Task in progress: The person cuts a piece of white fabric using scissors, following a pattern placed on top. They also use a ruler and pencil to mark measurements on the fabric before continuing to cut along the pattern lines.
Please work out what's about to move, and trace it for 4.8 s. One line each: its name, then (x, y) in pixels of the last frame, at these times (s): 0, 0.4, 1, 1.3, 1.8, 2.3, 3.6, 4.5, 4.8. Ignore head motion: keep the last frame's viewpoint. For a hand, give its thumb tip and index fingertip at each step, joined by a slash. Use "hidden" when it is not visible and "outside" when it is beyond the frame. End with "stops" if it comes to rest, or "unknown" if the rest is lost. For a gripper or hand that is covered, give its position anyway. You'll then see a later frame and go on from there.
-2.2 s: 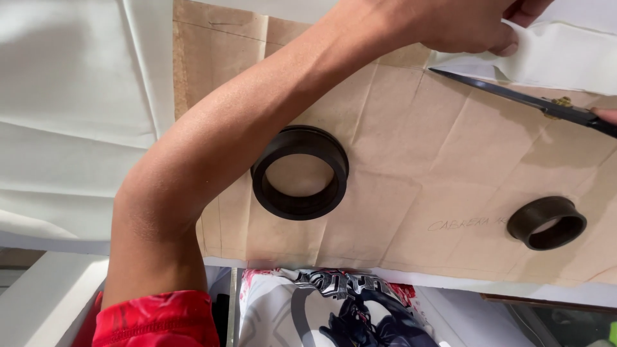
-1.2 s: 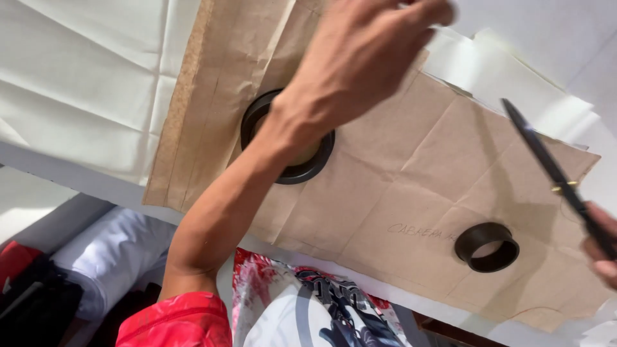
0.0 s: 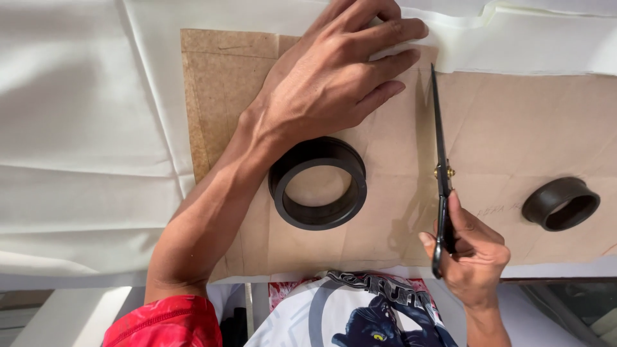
black tailor's scissors: (443, 173) (425, 175) (422, 176) (421, 175) (423, 169) (422, 161) (594, 99) (576, 71) (563, 35)
white fabric strip: (540, 43) (540, 43) (540, 43) (540, 43) (540, 43) (540, 43) outside outside outside
left hand: (406, 78)/(408, 52) (403, 70)/(419, 47) (402, 62)/(422, 40) (402, 63)/(423, 38) (405, 56)/(424, 38) (405, 56)/(426, 36) (419, 89)/(438, 68) (413, 126)/(413, 76) (409, 127)/(409, 74)
right hand: (424, 232)/(456, 193) (397, 222)/(431, 195) (388, 222)/(424, 197) (388, 223)/(425, 195) (390, 218)/(426, 191) (390, 214)/(425, 184) (530, 155)/(586, 118) outside/(605, 70) outside/(602, 32)

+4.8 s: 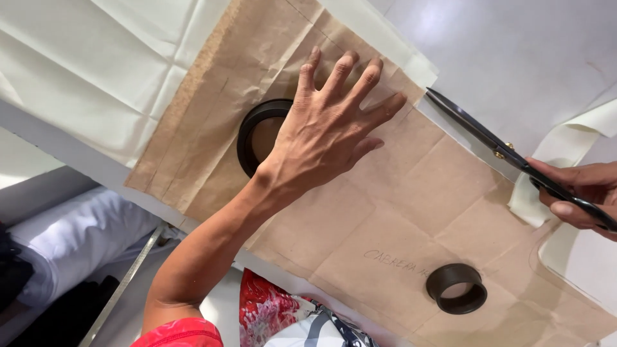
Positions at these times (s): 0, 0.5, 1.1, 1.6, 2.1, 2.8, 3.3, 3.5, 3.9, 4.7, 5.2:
black tailor's scissors: (505, 152) (503, 157) (508, 158) (504, 157) (490, 148) (487, 137) (484, 130) (477, 123) (475, 119) (463, 106) (454, 97)
left hand: (380, 145)/(401, 94) (379, 143)/(393, 91) (381, 130)/(389, 90) (381, 117)/(386, 89) (372, 110)/(383, 86) (359, 105)/(378, 86) (353, 104)/(373, 81) (353, 100)/(370, 81) (354, 101)/(372, 80) (356, 94)/(368, 77) (356, 95)/(370, 72)
right hand: (556, 213)/(528, 162) (550, 220)/(526, 163) (546, 224)/(530, 164) (538, 224)/(523, 162) (521, 217)/(510, 154) (522, 206)/(508, 143) (520, 200)/(507, 136) (516, 192)/(498, 127) (517, 190)/(498, 123) (506, 178)/(487, 112) (495, 171)/(473, 102)

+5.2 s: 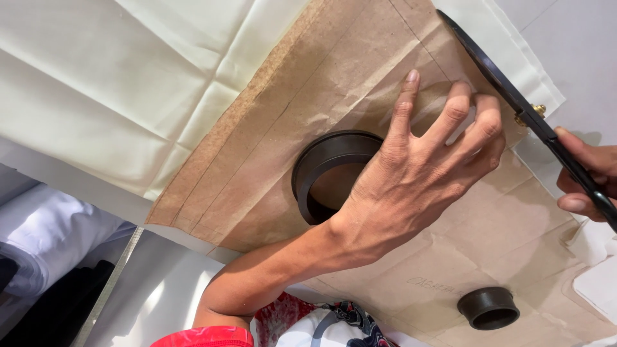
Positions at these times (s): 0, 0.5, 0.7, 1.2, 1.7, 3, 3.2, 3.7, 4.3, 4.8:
black tailor's scissors: (530, 116) (527, 106) (522, 96) (522, 91) (524, 89) (523, 74) (525, 73) (550, 72) (521, 65) (523, 60)
left hand: (461, 139)/(491, 117) (464, 135)/(490, 113) (464, 135)/(487, 113) (463, 140)/(482, 115) (467, 138)/(482, 112) (458, 143)/(475, 119) (461, 144)/(475, 118) (453, 146)/(479, 119) (460, 149)/(473, 124) (455, 148)/(473, 119)
right hand: (562, 205)/(558, 128) (561, 196)/(555, 120) (559, 189)/(549, 109) (560, 183)/(547, 104) (560, 181)/(552, 105) (566, 165)/(549, 84) (568, 164)/(545, 84) (585, 106)/(600, 132) (574, 154)/(556, 74) (580, 152)/(560, 71)

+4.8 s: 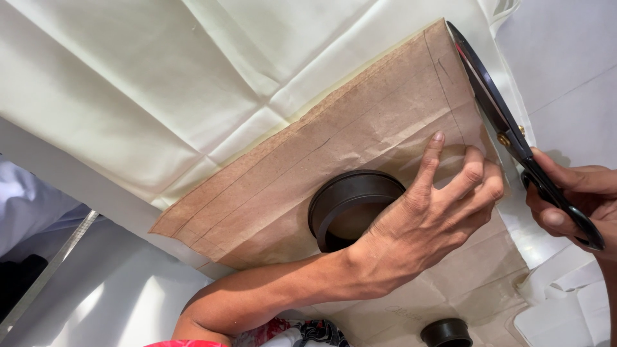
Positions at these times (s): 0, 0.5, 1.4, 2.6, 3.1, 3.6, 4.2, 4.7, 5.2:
black tailor's scissors: (512, 136) (515, 134) (550, 297) outside outside outside (266, 340) (139, 311) (104, 283)
brown paper pattern: (422, 281) (422, 281) (422, 281) (422, 281) (398, 275) (422, 273) (409, 272) (361, 261) (340, 264)
left hand: (461, 203)/(479, 181) (459, 205)/(474, 183) (455, 207)/(480, 187) (165, 240)/(145, 235) (246, 336)/(229, 344) outside/(300, 330) (295, 259)/(305, 146) (323, 203)/(352, 202) (323, 215)/(348, 216)
right hand: (547, 219)/(539, 152) (551, 217)/(540, 148) outside/(544, 316) outside outside outside outside/(259, 346) outside/(134, 326) outside/(102, 291)

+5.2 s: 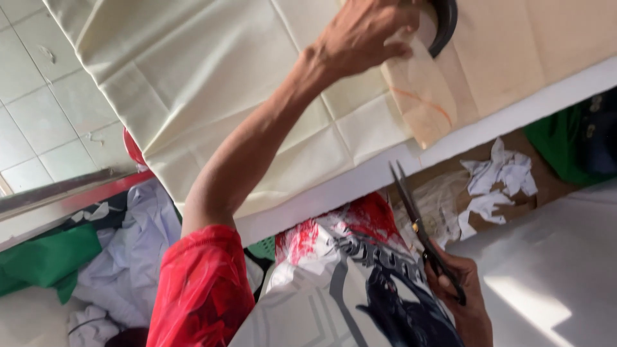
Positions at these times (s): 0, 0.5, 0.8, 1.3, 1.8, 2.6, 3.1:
black tailor's scissors: (418, 227) (400, 202) (396, 195) (394, 192) (393, 191) (397, 199) (396, 194)
brown paper pattern: (511, 53) (514, 47) (507, 48) (506, 48) (502, 56) (493, 80) (492, 83)
left hand: (408, 50)/(406, 26) (401, 47)/(377, 52) (359, 83)/(385, 62) (334, 137)/(402, 66) (331, 137)/(401, 64) (329, 145)/(403, 65) (331, 145)/(401, 65)
right hand: (437, 276)/(427, 234) (414, 252)/(408, 213) (410, 243)/(405, 204) (407, 241)/(405, 207) (405, 242)/(406, 208) (409, 252)/(412, 217) (407, 241)/(407, 206)

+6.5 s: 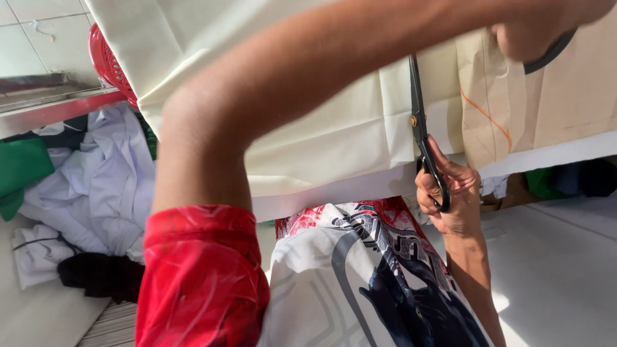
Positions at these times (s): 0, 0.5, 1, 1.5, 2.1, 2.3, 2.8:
black tailor's scissors: (418, 121) (421, 106) (415, 103) (417, 85) (415, 72) (420, 71) (420, 58)
brown paper pattern: (564, 92) (595, 40) (601, 43) (607, 32) (607, 27) stops
left hand: (538, 28)/(523, 43) (547, 112)/(515, 92) (540, 112)/(512, 85) (544, 106)/(514, 76) (555, 103)/(516, 76) (551, 105)/(519, 79) (556, 110)/(526, 85)
right hand: (422, 181)/(429, 143) (454, 167)/(448, 189) (433, 170)/(427, 130) (444, 159)/(442, 167) (457, 156)/(457, 158) (457, 155)/(458, 154) (455, 149)/(457, 142)

